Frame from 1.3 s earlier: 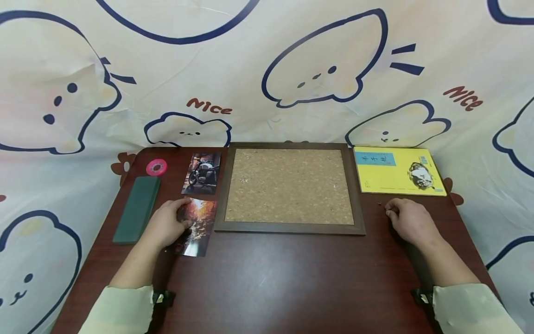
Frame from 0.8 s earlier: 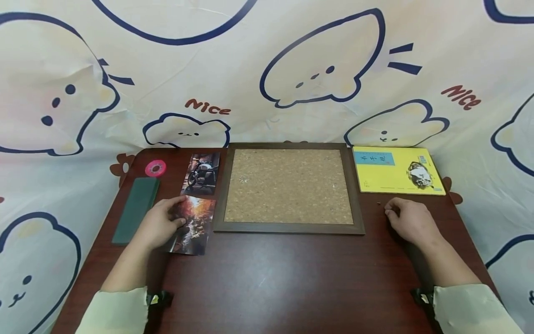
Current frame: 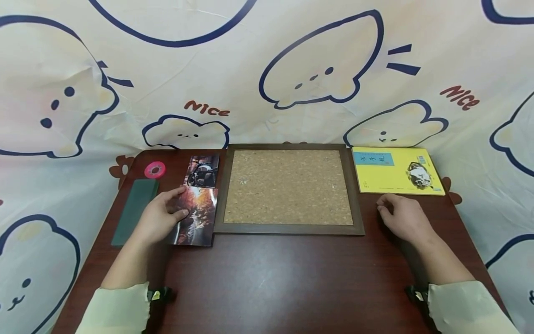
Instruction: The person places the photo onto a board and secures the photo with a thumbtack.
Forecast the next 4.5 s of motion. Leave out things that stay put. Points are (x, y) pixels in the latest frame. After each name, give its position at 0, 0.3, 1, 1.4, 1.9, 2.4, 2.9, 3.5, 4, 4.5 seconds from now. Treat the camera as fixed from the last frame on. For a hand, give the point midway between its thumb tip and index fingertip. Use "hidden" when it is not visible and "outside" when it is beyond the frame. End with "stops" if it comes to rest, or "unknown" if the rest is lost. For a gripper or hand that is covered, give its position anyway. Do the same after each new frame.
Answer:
autumn forest photo: (195, 216) (201, 212) (215, 204) (223, 202) (230, 200) (239, 195) (247, 190) (254, 186) stops
thumbtack: (378, 206) (375, 202) (362, 197) (350, 194) (339, 190) (326, 188) (312, 185) (297, 182) (285, 179) (277, 175)
left hand: (181, 199) (187, 195) (202, 188) (209, 186) (217, 185) (226, 180) (233, 176) (242, 172) stops
right hand: (375, 206) (371, 203) (357, 198) (345, 195) (335, 191) (322, 189) (308, 185) (293, 182) (279, 180) (271, 175)

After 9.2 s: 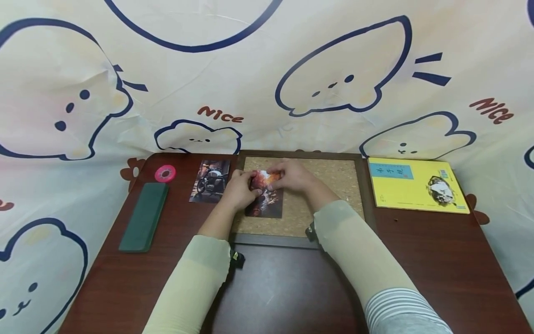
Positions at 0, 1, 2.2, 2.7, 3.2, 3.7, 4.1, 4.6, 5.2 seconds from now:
left hand: (253, 181) (253, 183) (227, 186) (216, 186) (206, 187) (202, 186) (201, 187) (200, 188) (197, 189)
right hand: (262, 180) (266, 180) (305, 192) (321, 202) (337, 207) (361, 212) (380, 216) (390, 220) (391, 220)

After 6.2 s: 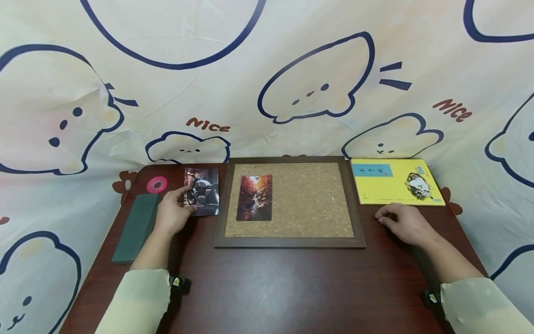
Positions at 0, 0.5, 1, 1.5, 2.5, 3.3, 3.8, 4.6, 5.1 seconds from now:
motorcycle photo: (201, 191) (197, 189) (203, 187) (214, 187) (237, 188) (255, 191) (264, 193) (279, 195) (285, 197)
thumbtack: (378, 218) (376, 217) (375, 213) (369, 207) (357, 199) (345, 197) (335, 196) (323, 193) (316, 190)
left hand: (186, 196) (183, 192) (188, 191) (199, 190) (222, 191) (239, 193) (249, 194) (264, 197) (270, 197)
right hand: (374, 219) (372, 218) (370, 214) (365, 208) (353, 198) (341, 196) (331, 195) (319, 192) (313, 189)

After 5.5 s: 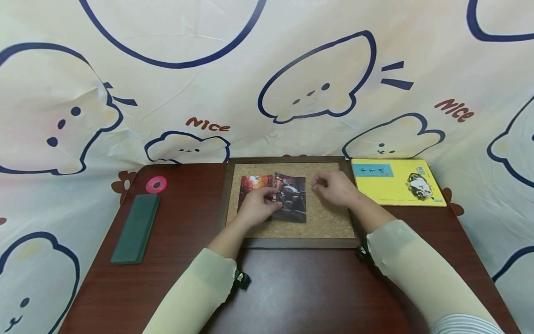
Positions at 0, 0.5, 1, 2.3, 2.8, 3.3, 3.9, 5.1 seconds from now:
motorcycle photo: (290, 198) (295, 197) stops
thumbtack: (313, 186) (307, 182) (303, 179) (298, 178) (297, 176) hidden hidden hidden
left hand: (275, 197) (280, 197) (285, 198) stops
right hand: (308, 186) (303, 183) (298, 179) (294, 178) (293, 176) (293, 178) stops

